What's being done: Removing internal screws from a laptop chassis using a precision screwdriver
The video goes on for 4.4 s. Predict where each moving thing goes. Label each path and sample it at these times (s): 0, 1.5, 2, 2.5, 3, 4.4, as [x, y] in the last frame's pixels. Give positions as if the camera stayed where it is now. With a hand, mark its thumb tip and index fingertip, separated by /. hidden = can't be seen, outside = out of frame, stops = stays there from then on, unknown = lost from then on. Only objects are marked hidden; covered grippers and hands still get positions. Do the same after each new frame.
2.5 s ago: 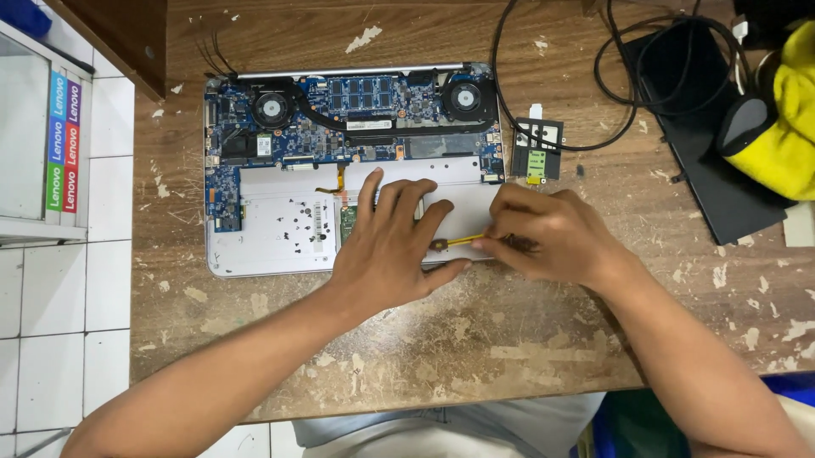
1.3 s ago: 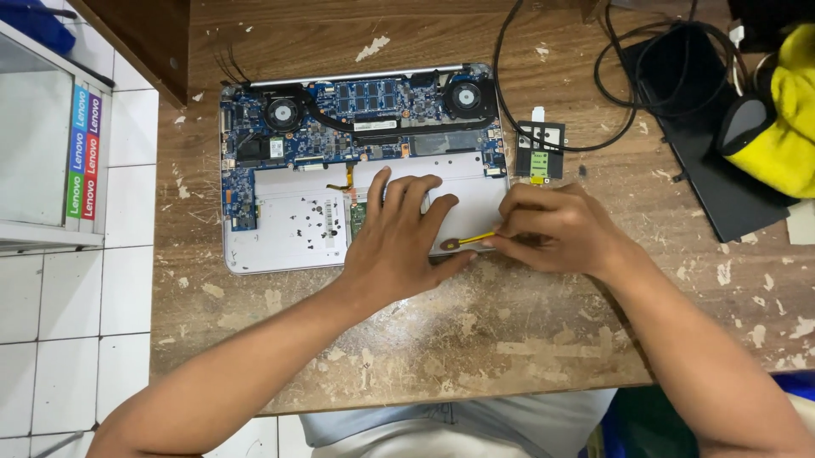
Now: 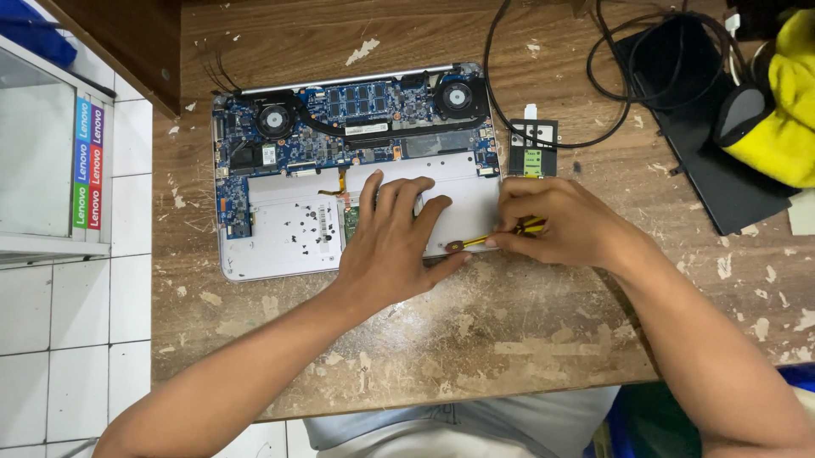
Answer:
yellow toothbrush: [497, 235] [475, 247] [489, 240] [490, 237] [496, 232] [481, 224]
right hand: [498, 241]/[512, 236] [472, 255]/[488, 252] [491, 250]/[507, 247] [491, 247]/[506, 244] [497, 242]/[515, 239] [476, 230]/[493, 229]

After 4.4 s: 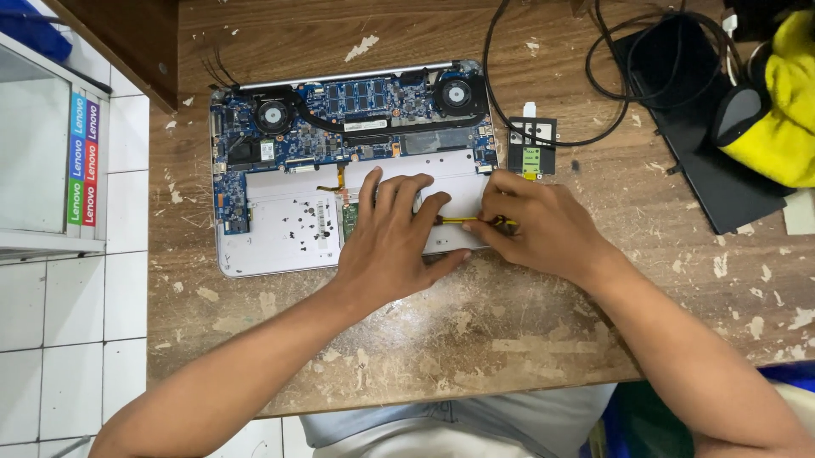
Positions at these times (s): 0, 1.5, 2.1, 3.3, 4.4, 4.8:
yellow toothbrush: [480, 221] [476, 195] [484, 199] [478, 246] [498, 200] [496, 196]
left hand: [464, 255]/[444, 199] [464, 255]/[433, 165] [465, 254]/[433, 164] [466, 253]/[440, 166] [462, 256]/[442, 183] [462, 257]/[441, 193]
right hand: [476, 227]/[492, 226] [472, 199]/[486, 201] [485, 199]/[497, 203] [464, 223]/[472, 237] [500, 204]/[498, 198] [500, 205]/[496, 194]

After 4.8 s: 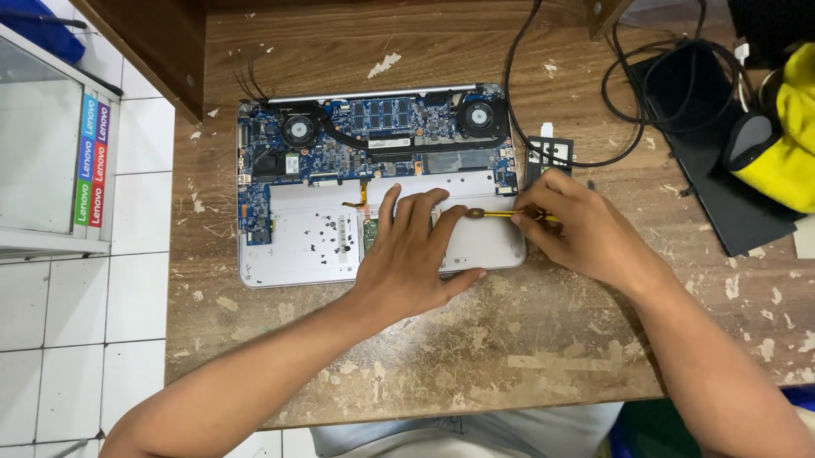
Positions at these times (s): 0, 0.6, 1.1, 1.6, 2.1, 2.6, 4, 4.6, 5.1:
yellow toothbrush: [516, 215] [520, 206] [542, 192] [544, 197] [516, 199] [506, 198] [544, 196] [510, 200] [505, 213]
right hand: [519, 224]/[515, 214] [529, 219]/[526, 202] [550, 203]/[547, 189] [549, 206]/[559, 202] [512, 205]/[526, 204] [503, 204]/[516, 206] [544, 212]/[561, 204] [507, 205]/[521, 206] [502, 215]/[517, 218]

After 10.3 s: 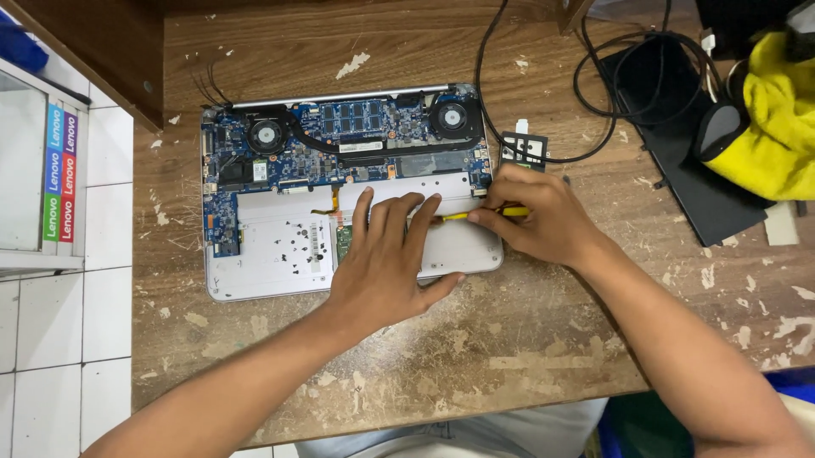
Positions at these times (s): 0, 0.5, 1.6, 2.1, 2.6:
yellow toothbrush: [481, 215] [481, 221] [488, 245] [482, 238] [500, 239]
right hand: [476, 211]/[488, 216] [477, 222]/[491, 223] [488, 250]/[505, 249] [481, 244]/[502, 241] [500, 244]/[520, 241]

